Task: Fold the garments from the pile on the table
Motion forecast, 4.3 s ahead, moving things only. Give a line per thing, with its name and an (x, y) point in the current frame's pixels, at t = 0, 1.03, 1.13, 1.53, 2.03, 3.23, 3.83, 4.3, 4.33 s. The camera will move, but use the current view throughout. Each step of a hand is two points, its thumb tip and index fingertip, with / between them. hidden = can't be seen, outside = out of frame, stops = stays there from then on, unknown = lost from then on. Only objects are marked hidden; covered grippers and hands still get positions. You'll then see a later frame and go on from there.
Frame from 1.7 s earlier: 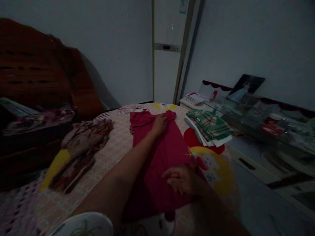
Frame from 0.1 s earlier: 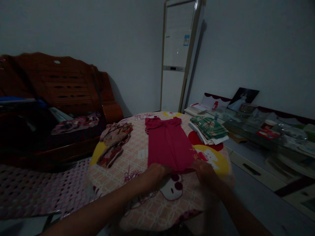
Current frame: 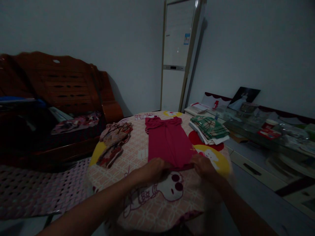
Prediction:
magenta shirt: (168, 143) (166, 135) (167, 139) (168, 150) (167, 156) stops
right hand: (194, 164)/(188, 164) (182, 151)/(182, 153) (184, 156)/(186, 159) (180, 159)/(182, 162) (180, 127)/(178, 126) (180, 122)/(179, 123) (180, 126)/(181, 128) (181, 124)/(180, 123) (181, 124)/(179, 124)

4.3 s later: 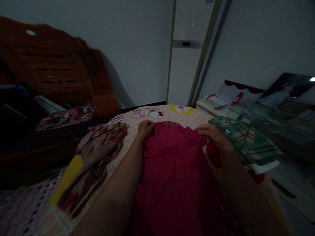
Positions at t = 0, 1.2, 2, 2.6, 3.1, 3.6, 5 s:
left hand: (152, 125)/(154, 125) (150, 127)/(155, 124) (151, 126)/(156, 124) (150, 127)/(155, 124) (148, 124)/(150, 122) (148, 131)/(142, 136) (148, 129)/(151, 124)
right hand: (198, 133)/(194, 131) (195, 126)/(193, 127) (200, 126)/(200, 125) (190, 123)/(191, 125) (187, 125)/(187, 125) (173, 150)/(171, 150) (175, 145)/(172, 146)

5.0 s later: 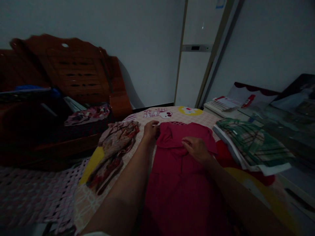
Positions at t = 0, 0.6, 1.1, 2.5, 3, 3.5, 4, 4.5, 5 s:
left hand: (158, 127)/(160, 123) (158, 127)/(163, 124) (160, 126)/(165, 125) (176, 129)/(177, 130) (181, 137)/(182, 136) (184, 140)/(182, 139) (184, 134)/(183, 135) (183, 138)/(187, 135) (185, 141)/(189, 135)
right hand: (182, 142)/(180, 143) (176, 134)/(173, 135) (189, 139)/(187, 138) (190, 136)/(187, 137) (194, 148)/(194, 147) (184, 150)/(190, 153) (187, 156)/(190, 156) (188, 160)/(193, 161) (182, 142)/(182, 140)

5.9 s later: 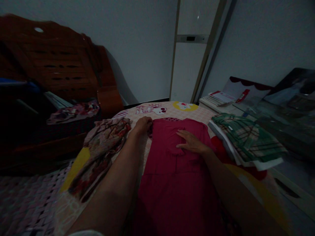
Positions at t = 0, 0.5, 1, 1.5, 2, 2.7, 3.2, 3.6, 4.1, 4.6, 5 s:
left hand: (150, 124)/(153, 124) (151, 120)/(154, 119) (153, 122)/(154, 119) (187, 140)/(188, 134) (187, 140)/(189, 132) (183, 131)/(186, 125) unknown
right hand: (176, 147)/(175, 133) (175, 147)/(173, 132) (174, 148)/(174, 133) (212, 134)/(208, 135) (209, 139)/(211, 140) (207, 123)/(206, 121) (206, 126)/(203, 124) (204, 128)/(201, 124) (200, 124)/(195, 120) (200, 118)/(198, 117) (198, 122)/(197, 121)

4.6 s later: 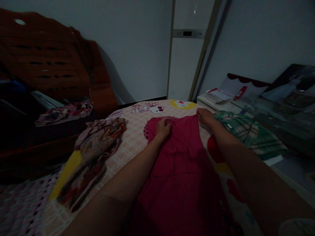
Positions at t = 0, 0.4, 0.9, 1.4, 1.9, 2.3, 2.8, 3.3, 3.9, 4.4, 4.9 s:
magenta shirt: (175, 172) (175, 172) (175, 172) (174, 173) (175, 173) (175, 172) (174, 172) (175, 172) (176, 175) (177, 173) (178, 178)
left hand: (169, 125)/(172, 119) (169, 126)/(170, 122) (169, 126)/(170, 123) (169, 119)/(169, 122) (176, 154)/(180, 155) (172, 139)/(172, 144) (174, 143)/(174, 133) (172, 141)/(174, 132) (171, 178)/(171, 172) (167, 186)/(166, 179) (171, 179)/(170, 177)
right hand: (199, 116)/(196, 115) (197, 120)/(195, 119) (189, 133)/(188, 127) (180, 156)/(179, 151) (184, 142)/(187, 144) (180, 145)/(181, 150) (176, 154)/(174, 153) (182, 154)/(179, 154) (196, 177)/(197, 172) (197, 184)/(199, 177) (200, 178)/(205, 177)

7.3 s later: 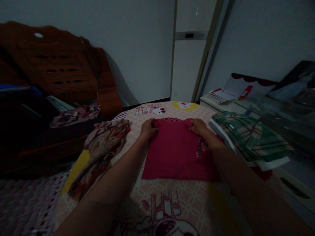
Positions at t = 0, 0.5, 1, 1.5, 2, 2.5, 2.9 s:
magenta shirt: (177, 149) (177, 149) (177, 148) (178, 148) (177, 146) (179, 152) (180, 157)
left hand: (157, 130)/(156, 121) (157, 125)/(158, 119) (157, 125)/(158, 117) (162, 126)/(162, 119) (159, 124)/(157, 123) (153, 136)/(155, 134) (158, 161)/(159, 161)
right hand: (189, 129)/(189, 127) (180, 126)/(180, 124) (182, 124)/(180, 122) (192, 123)/(191, 118) (196, 125)/(194, 123) (208, 140)/(202, 136) (212, 157)/(203, 155)

